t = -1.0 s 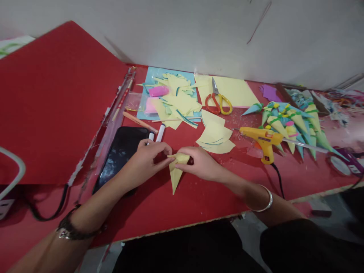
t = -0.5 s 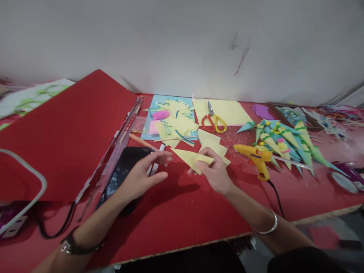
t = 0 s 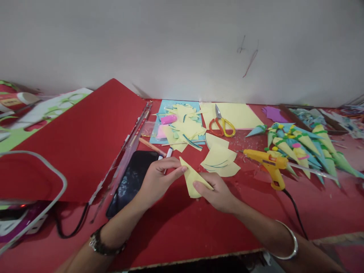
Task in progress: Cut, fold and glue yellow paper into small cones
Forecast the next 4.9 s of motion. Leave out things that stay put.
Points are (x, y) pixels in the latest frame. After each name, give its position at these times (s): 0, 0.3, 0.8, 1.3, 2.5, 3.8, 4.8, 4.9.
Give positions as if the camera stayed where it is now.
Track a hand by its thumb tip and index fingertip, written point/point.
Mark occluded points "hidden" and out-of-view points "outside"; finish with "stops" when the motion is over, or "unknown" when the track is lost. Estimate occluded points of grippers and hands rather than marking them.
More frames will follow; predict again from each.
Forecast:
folded yellow paper cone: (193, 179) (191, 183) (190, 187) (191, 185) (180, 226) (209, 164) (190, 185) (178, 206)
left hand: (186, 168)/(187, 177) (178, 167)/(178, 171) (172, 161)/(178, 163) (178, 163)/(174, 174) (163, 151)/(158, 165) (184, 172)/(183, 164) (177, 163)/(174, 175) (173, 161)/(173, 172)
right hand: (193, 183)/(199, 195) (191, 189)/(204, 196) (190, 192)/(204, 200) (192, 189)/(204, 198) (189, 227)/(188, 234) (207, 164)/(197, 176) (193, 187)/(185, 201) (189, 204)/(186, 217)

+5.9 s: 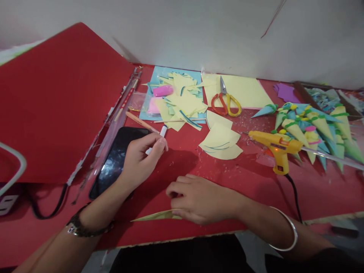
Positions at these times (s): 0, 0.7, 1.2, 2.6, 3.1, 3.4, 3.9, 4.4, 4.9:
folded yellow paper cone: (158, 216) (156, 215) (157, 216) (191, 153) (194, 148) (191, 158) (186, 156) (183, 148) (179, 146)
left hand: (162, 140)/(163, 154) (162, 140)/(164, 154) (162, 141)/(164, 153) (169, 142)/(167, 158) (177, 151)/(172, 160) (188, 168)/(174, 175) (188, 166)/(185, 173) (184, 157)/(176, 166) (183, 157)/(173, 164)
right hand: (172, 218)/(178, 214) (171, 216)/(175, 213) (171, 217)/(175, 213) (197, 151)/(197, 159) (203, 145)/(205, 154) (195, 154)/(200, 161) (187, 160)/(195, 176) (209, 97)/(216, 110) (214, 101)/(218, 98)

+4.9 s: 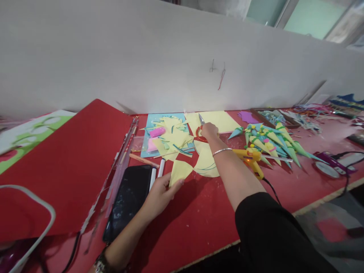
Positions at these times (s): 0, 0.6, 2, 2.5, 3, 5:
folded yellow paper cone: (180, 172) (180, 172) (170, 152) hidden hidden (162, 129)
red and yellow scissors: (202, 127) (201, 85) (214, 181) (214, 180) (213, 180) (212, 189)
left hand: (185, 180)/(177, 189) (183, 179)/(177, 189) (173, 158)/(167, 175) unknown
right hand: (200, 132)/(203, 129) (196, 93)/(195, 100) (210, 203)/(215, 188) (214, 202)/(217, 190) (210, 202)/(215, 187) (209, 203)/(221, 196)

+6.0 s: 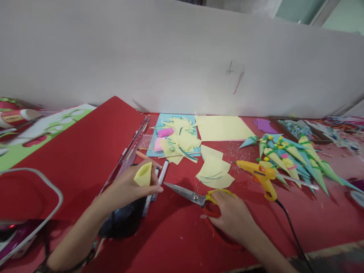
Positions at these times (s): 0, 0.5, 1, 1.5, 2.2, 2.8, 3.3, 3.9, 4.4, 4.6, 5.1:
folded yellow paper cone: (143, 175) (138, 172) (132, 171) (134, 176) stops
red and yellow scissors: (205, 201) (204, 200) (204, 190) (191, 173) (174, 161) (201, 131) (203, 133) stops
yellow paper sector: (213, 169) (213, 169) (213, 169) (213, 169) (213, 169) (212, 171) (207, 179) (208, 180) (201, 189) (195, 187) (193, 193)
yellow paper sector: (223, 181) (223, 181) (223, 181) (223, 181) (222, 181) (221, 180) (218, 185) (209, 195) (212, 191) (213, 189) (216, 184)
left hand: (162, 188)/(154, 179) (150, 175)/(140, 167) (140, 170)/(130, 159) (174, 198)/(174, 173) (171, 167)/(175, 165) (196, 124)/(198, 126) unknown
right hand: (205, 214)/(210, 203) (205, 213)/(210, 203) (206, 201)/(213, 198) (190, 184)/(196, 182) (208, 185)/(207, 171) (205, 187)/(204, 176) (199, 194)/(201, 181) (212, 183)/(204, 178) (202, 193)/(199, 180) (206, 193)/(201, 182) (206, 192)/(203, 191)

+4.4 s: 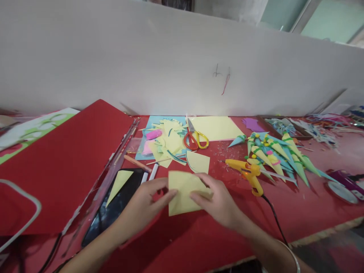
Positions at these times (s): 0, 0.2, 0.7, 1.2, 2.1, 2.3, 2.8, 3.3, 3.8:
yellow paper sector: (185, 192) (178, 190) (177, 196) (180, 201) stops
yellow paper sector: (201, 192) (202, 190) (205, 185) stops
left hand: (176, 190)/(174, 200) (169, 185)/(165, 202) (170, 193)/(169, 197) (168, 202)/(171, 191) (177, 217)/(179, 217) (178, 213)/(177, 218) (178, 211)/(176, 215) (179, 213)/(178, 217) (179, 214)/(173, 213)
right hand: (190, 196)/(187, 182) (193, 195)/(189, 184) (193, 194)/(191, 193) (197, 202)/(193, 202) (195, 216)/(192, 216) (196, 214)/(193, 217) (198, 210)/(198, 216) (200, 211)/(196, 209) (195, 214)/(196, 219)

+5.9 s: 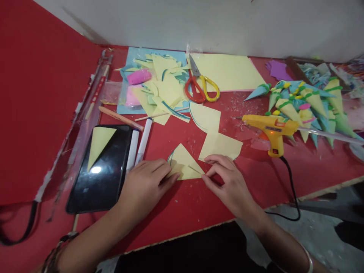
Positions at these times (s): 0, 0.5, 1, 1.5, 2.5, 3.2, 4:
left hand: (177, 171)/(165, 182) (176, 172)/(164, 183) (177, 172)/(164, 182) (172, 171)/(170, 168) (141, 197)/(174, 184) (138, 198)/(170, 184) (144, 196)/(167, 184)
right hand: (206, 174)/(209, 182) (213, 172)/(203, 173) (205, 174)/(204, 177) (205, 172)/(205, 176) (205, 173)/(205, 177) (192, 195)/(183, 179) (200, 182)/(192, 173)

